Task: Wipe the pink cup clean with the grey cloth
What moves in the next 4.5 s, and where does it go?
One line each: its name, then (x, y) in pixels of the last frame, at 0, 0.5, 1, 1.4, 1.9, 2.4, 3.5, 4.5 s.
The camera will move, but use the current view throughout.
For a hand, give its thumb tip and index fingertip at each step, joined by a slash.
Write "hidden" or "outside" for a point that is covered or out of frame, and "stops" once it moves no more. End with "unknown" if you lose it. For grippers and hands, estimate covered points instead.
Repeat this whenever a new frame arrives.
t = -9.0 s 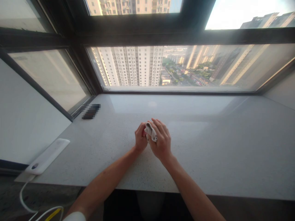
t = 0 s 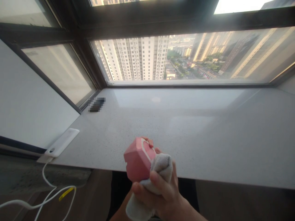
pink faceted cup: hidden hidden (146, 120) (155, 121) stops
grey cloth: (152, 183) (172, 166) (156, 193) (164, 146) (162, 140) (161, 141) (162, 151) (157, 159)
right hand: (139, 186)/(131, 188) (169, 169)/(169, 147) (173, 186)/(161, 170) (158, 135)/(164, 118) (158, 128)/(161, 118) (158, 128)/(160, 119) (159, 135)/(155, 130) (166, 163)/(161, 160)

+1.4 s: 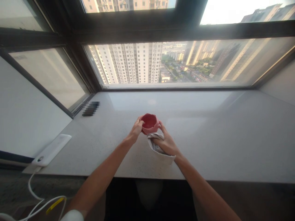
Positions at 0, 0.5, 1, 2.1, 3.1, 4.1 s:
grey cloth: (159, 148) (158, 143) (157, 143) (157, 153) (152, 162) (159, 168)
left hand: (145, 122)/(146, 116) (145, 117)/(148, 114) (144, 118)/(148, 116) (142, 141)/(145, 135) (140, 164)/(144, 165) (144, 160)/(147, 159)
right hand: (153, 138)/(159, 120) (153, 130)/(155, 120) (153, 131)/(154, 122) (152, 138)/(149, 133) (160, 165)/(156, 163) (168, 156)/(164, 154)

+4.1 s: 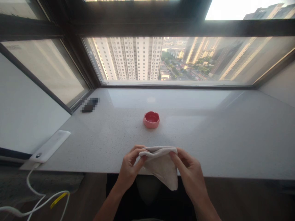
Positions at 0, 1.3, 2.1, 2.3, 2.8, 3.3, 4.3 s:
pink faceted cup: (151, 120) (151, 120) (151, 120) (151, 120) (188, 115) (209, 116) (209, 116)
grey cloth: (159, 165) (152, 151) stops
left hand: (146, 157)/(149, 157) (138, 117)/(136, 111) stops
right hand: (170, 153)/(166, 151) (163, 119)/(163, 113) (163, 119)/(163, 113) (159, 117)/(160, 108) (181, 115)/(184, 109) (164, 134)/(164, 121) (162, 118)/(163, 112)

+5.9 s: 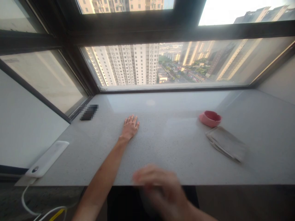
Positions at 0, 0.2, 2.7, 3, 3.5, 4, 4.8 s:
pink faceted cup: (210, 118) (210, 118) (210, 118) (210, 118) (210, 118) (210, 118) (113, 121)
grey cloth: (226, 144) (226, 144) (95, 151) (90, 152) stops
left hand: (138, 123)/(137, 117) (139, 123)/(137, 117) (101, 149)/(103, 139) (135, 129)/(134, 120) (141, 126)/(139, 119) (142, 126)/(140, 119) (121, 119)/(111, 115)

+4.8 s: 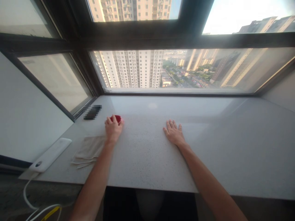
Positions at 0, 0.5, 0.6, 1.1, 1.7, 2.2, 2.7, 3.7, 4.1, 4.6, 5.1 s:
pink faceted cup: (115, 122) (156, 134) (156, 134) (156, 134) (156, 134) (156, 134) (156, 134) (154, 130) (155, 134) (155, 136) (155, 137)
grey cloth: (90, 152) (90, 152) (90, 152) (146, 166) (151, 164) (152, 186) (158, 127) (158, 126) (162, 129) stops
left hand: (123, 120)/(113, 115) (150, 132)/(144, 118) (124, 129)/(119, 119) (146, 155)/(139, 143) (140, 128)/(137, 121) (143, 127)/(141, 121) (143, 128)/(140, 121) (147, 127)/(149, 117) (159, 139)/(157, 127) (154, 135)/(155, 126) (154, 137)/(156, 127)
right hand: (165, 128)/(167, 122) (166, 128)/(167, 122) (166, 128)/(167, 122) (166, 128)/(167, 122) (154, 161)/(153, 143) (155, 196)/(145, 181) (158, 137)/(157, 123) (152, 128)/(154, 130) (161, 124)/(157, 127) (162, 124)/(159, 130) (162, 125)/(159, 130)

